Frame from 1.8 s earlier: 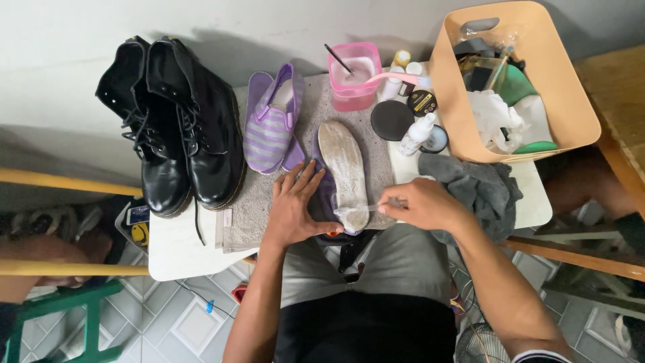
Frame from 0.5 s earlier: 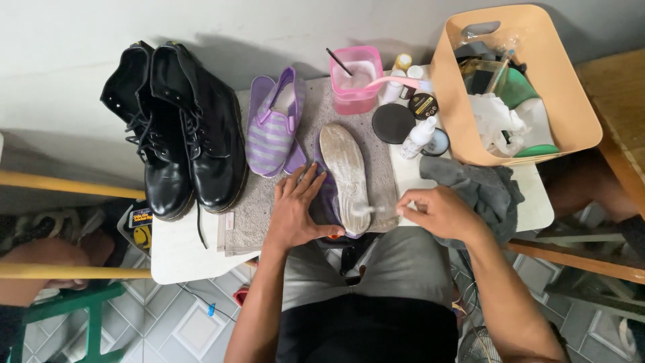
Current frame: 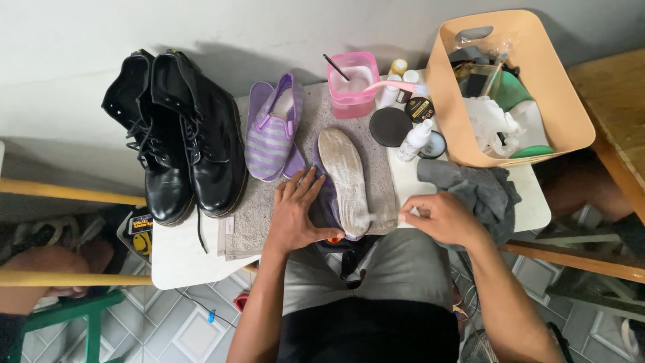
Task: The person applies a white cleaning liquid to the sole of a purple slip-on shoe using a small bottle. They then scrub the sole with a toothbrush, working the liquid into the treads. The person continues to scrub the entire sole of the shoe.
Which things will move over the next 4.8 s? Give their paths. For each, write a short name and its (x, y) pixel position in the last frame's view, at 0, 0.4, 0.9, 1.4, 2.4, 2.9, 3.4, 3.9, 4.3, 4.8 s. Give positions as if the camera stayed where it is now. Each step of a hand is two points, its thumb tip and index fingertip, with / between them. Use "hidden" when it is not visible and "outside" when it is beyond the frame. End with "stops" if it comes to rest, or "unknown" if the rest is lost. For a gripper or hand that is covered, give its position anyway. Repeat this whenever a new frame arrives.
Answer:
clear toothbrush: (391, 217) (380, 217) (362, 187) (370, 206) (391, 217) (386, 190) (370, 193) (370, 170) (370, 161) (354, 165)
left hand: (346, 238)/(322, 177) (346, 238)/(322, 177) (346, 238)/(323, 176) (344, 236)/(323, 176) (344, 237)/(322, 177) (345, 237)/(322, 177) (344, 237)/(323, 176) (345, 236)/(323, 176) (334, 207)/(323, 176) (306, 158)/(311, 172)
right hand: (405, 214)/(404, 219) (390, 209)/(388, 210) (379, 181)/(377, 185) (391, 200)/(386, 209) (404, 216)/(407, 224) (396, 191)/(398, 202) (383, 189)/(389, 198) (382, 171)/(384, 179) (379, 168)/(384, 172) (394, 150)/(449, 127)

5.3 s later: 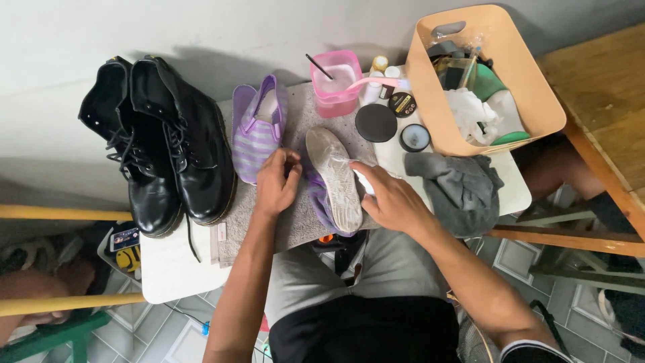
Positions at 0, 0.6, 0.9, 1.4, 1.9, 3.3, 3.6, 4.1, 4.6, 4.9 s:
clear toothbrush: (345, 161) (345, 161) (345, 161) (345, 161) (345, 161) (353, 150) (349, 153) (348, 162) (335, 165) (344, 154)
small white spray bottle: (365, 182) (355, 154) (351, 149) (410, 129) (400, 138) stops
left hand: (298, 165)/(297, 160) (296, 166)/(290, 156) (284, 167)/(300, 161) (293, 161)/(294, 156) (299, 162)/(300, 156) (306, 174)/(303, 160) stops
right hand: (367, 196)/(349, 162) (361, 165)/(343, 135) (356, 159)/(335, 129) (399, 132)/(420, 97) (388, 177)/(389, 172) (376, 164)/(370, 150) (368, 173)/(361, 164) (363, 176)/(354, 168) (353, 181)/(342, 173) (359, 169)/(351, 160)

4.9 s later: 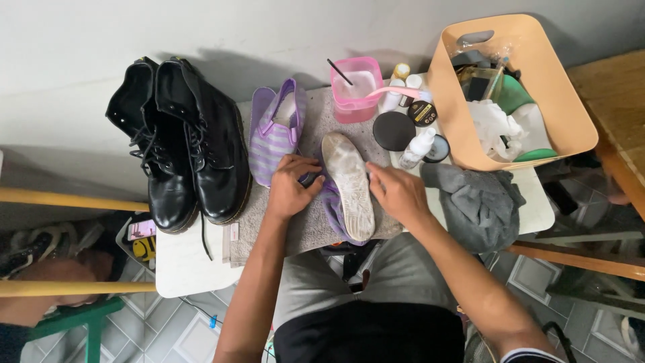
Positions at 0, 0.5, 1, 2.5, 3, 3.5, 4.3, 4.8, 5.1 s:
clear toothbrush: (361, 164) (364, 174) (367, 200) (386, 208) (371, 202) (382, 209) (390, 238) (399, 229) (394, 242)
right hand: (374, 177)/(366, 167) (380, 189)/(373, 179) (383, 213)/(374, 203) (398, 223)/(389, 213) (384, 212)/(372, 203) (391, 217)/(382, 206) (402, 243)/(388, 235) (414, 240)/(403, 230) (406, 246)/(393, 239)

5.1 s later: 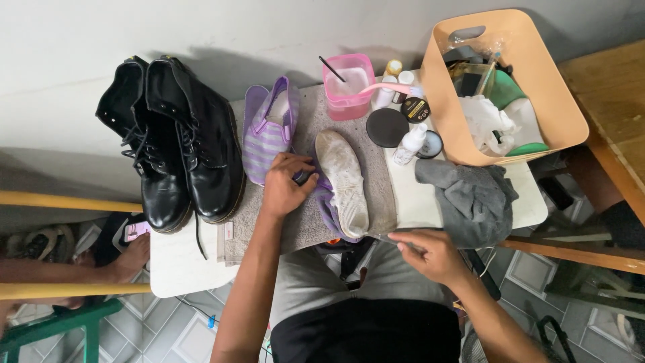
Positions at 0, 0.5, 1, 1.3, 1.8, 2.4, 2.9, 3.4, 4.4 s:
clear toothbrush: (383, 237) (380, 216) (373, 220) (383, 215) (389, 226) (380, 209) (380, 213) (369, 208) (355, 164)
left hand: (316, 175)/(313, 170) (316, 175)/(313, 170) (316, 174)/(313, 168) (316, 175)/(313, 169) (316, 174)/(312, 169) (317, 175)/(313, 169) (316, 175)/(313, 169) (316, 175)/(313, 170) (305, 142)/(310, 140)
right hand: (400, 242)/(387, 235) (393, 225)/(382, 216) (389, 220)/(377, 219) (401, 219)/(387, 213) (404, 233)/(390, 226) (394, 216)/(384, 208) (398, 221)/(387, 216) (384, 213)/(372, 207) (366, 173)/(360, 167)

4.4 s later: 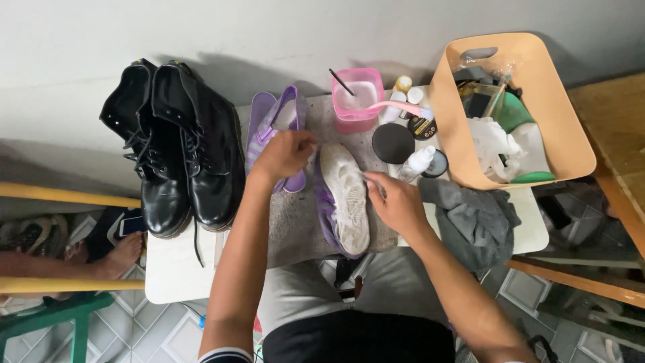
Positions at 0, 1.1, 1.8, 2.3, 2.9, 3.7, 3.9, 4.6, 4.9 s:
clear toothbrush: (360, 174) (349, 170) (353, 165) (360, 178) (347, 160) (349, 160) (363, 184) (359, 164) (370, 175)
left hand: (311, 148)/(315, 147) (303, 136)/(316, 128) (307, 136)/(316, 129) (309, 138)/(318, 129) (307, 140)/(318, 129) (308, 138)/(318, 129) (309, 139)/(318, 130) (315, 142)/(321, 131) (314, 142)/(320, 131)
right hand: (370, 185)/(365, 178) (356, 179)/(350, 172) (365, 176)/(361, 172) (367, 191)/(365, 190) (353, 170)/(351, 167) (355, 166)/(355, 163) (372, 196)/(369, 192) (368, 176)/(366, 171) (379, 188)/(375, 184)

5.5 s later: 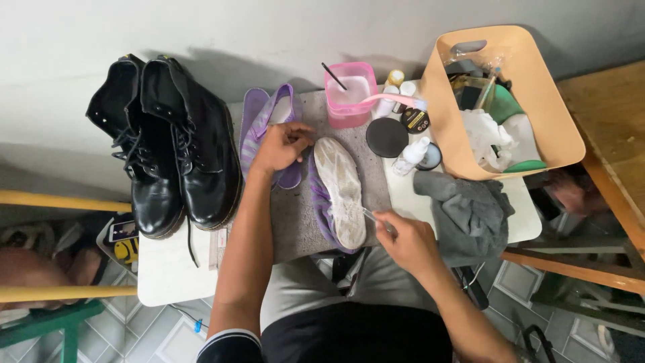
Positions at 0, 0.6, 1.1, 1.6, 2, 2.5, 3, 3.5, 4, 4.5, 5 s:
clear toothbrush: (370, 216) (352, 183) (357, 194) (371, 223) (371, 220) (367, 195) (367, 184) (343, 151) (352, 175) (343, 188) (360, 228)
left hand: (303, 143)/(311, 131) (300, 143)/(308, 131) (301, 144)/(307, 132) (300, 142)/(306, 130) (310, 155)/(314, 139) (314, 182)/(314, 144) (315, 182)/(315, 148) stops
right hand: (378, 223)/(373, 221) (357, 192)/(356, 188) (362, 206)/(362, 202) (382, 237)/(379, 231) (378, 235)/(376, 229) (377, 208)/(376, 202) (380, 200)/(378, 196) (353, 165)/(353, 160) (359, 186)/(357, 181) (349, 198)/(348, 193) (368, 241)/(367, 236)

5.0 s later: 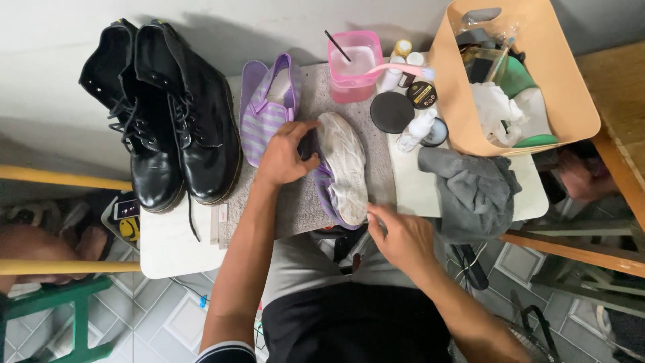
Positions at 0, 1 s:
clear toothbrush: (363, 205) (382, 216)
right hand: (371, 217)/(370, 213) (401, 230)/(395, 223)

